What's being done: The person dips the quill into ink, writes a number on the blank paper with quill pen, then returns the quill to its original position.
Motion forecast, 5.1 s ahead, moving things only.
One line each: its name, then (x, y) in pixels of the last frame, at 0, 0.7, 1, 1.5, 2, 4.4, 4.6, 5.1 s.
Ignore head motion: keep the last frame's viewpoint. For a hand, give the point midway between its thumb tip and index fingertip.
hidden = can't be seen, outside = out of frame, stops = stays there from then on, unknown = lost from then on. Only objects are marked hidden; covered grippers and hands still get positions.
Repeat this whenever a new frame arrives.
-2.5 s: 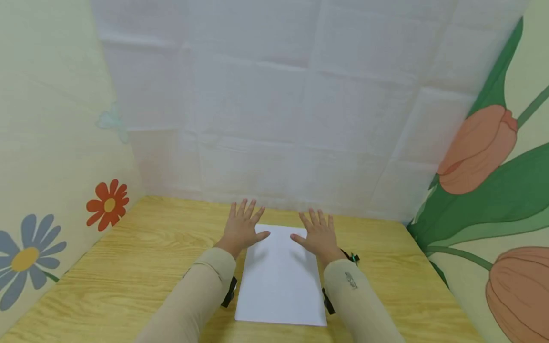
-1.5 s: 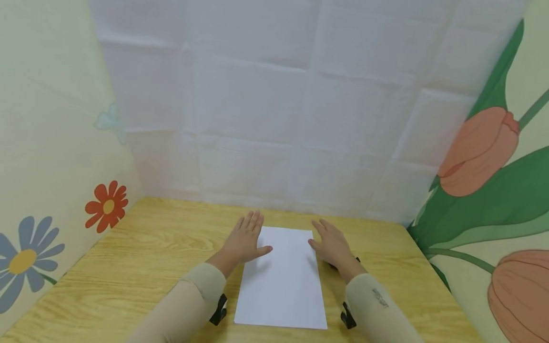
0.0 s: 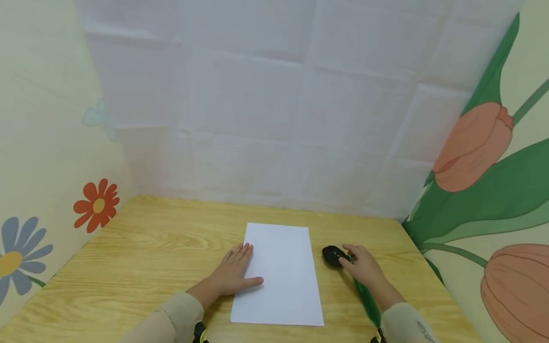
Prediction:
green feather quill pen: (365, 293) (361, 290) (358, 288) (359, 287) (359, 286) (356, 226) (361, 226) (363, 225)
right hand: (332, 252) (340, 258) (341, 261) (341, 262) (343, 260) (334, 240) stops

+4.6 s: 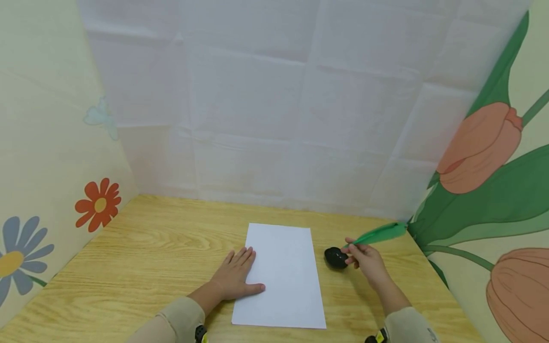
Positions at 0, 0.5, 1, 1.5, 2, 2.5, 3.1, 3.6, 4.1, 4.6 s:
green feather quill pen: (375, 236) (377, 235) (377, 236) (375, 237) (372, 239) (369, 241) (364, 242) (368, 240) (358, 237) (341, 235)
right hand: (339, 242) (340, 242) (338, 242) (335, 243) (332, 245) (331, 249) (329, 254) (330, 250) (319, 242) (302, 239)

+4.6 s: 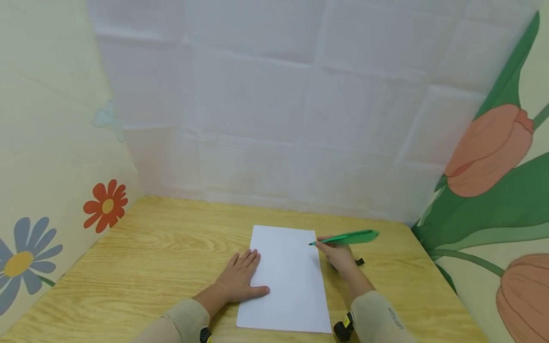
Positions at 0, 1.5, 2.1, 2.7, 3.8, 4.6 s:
green feather quill pen: (347, 238) (327, 236) (325, 236) stops
right hand: (307, 241) (290, 240) (290, 240) (290, 242) stops

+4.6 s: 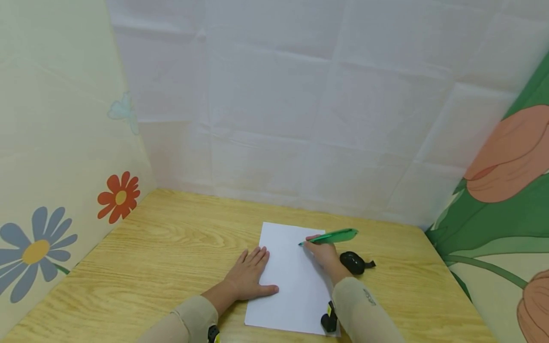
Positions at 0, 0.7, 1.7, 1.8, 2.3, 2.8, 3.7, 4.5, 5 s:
green feather quill pen: (331, 237) (329, 237) (327, 237) (326, 237) (324, 237) (323, 237) (321, 238) stops
right hand: (295, 242) (293, 242) (290, 243) (290, 243) (288, 244) (287, 245) (284, 246) (282, 248) (280, 249)

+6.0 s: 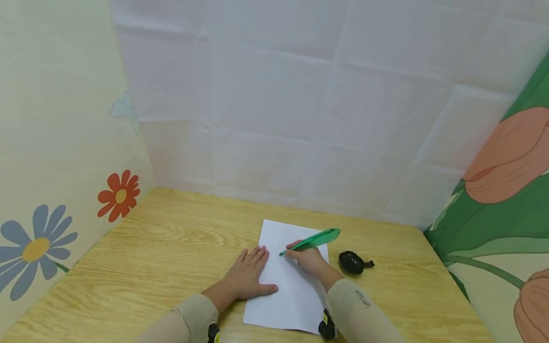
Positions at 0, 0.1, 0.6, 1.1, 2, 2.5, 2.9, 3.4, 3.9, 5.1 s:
green feather quill pen: (313, 241) (313, 241) (312, 243) (312, 244) (312, 247) (312, 248) (312, 250) (313, 252) (313, 253) (315, 257)
right hand: (276, 251) (276, 251) (275, 253) (274, 255) (273, 259) (273, 261) (272, 263) (273, 265) (273, 267) (274, 273)

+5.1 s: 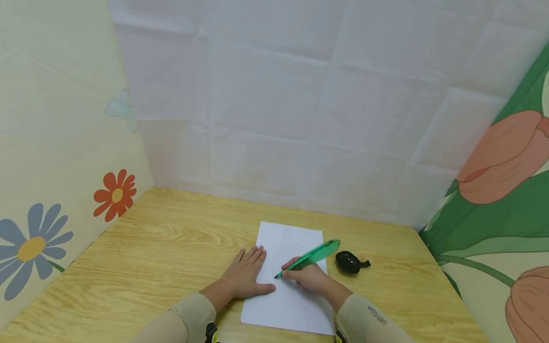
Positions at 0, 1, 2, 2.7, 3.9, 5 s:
green feather quill pen: (312, 256) (314, 261) (318, 265) (321, 267) (327, 269) (332, 268)
right hand: (272, 273) (274, 277) (278, 282) (280, 284) (287, 285) (292, 283)

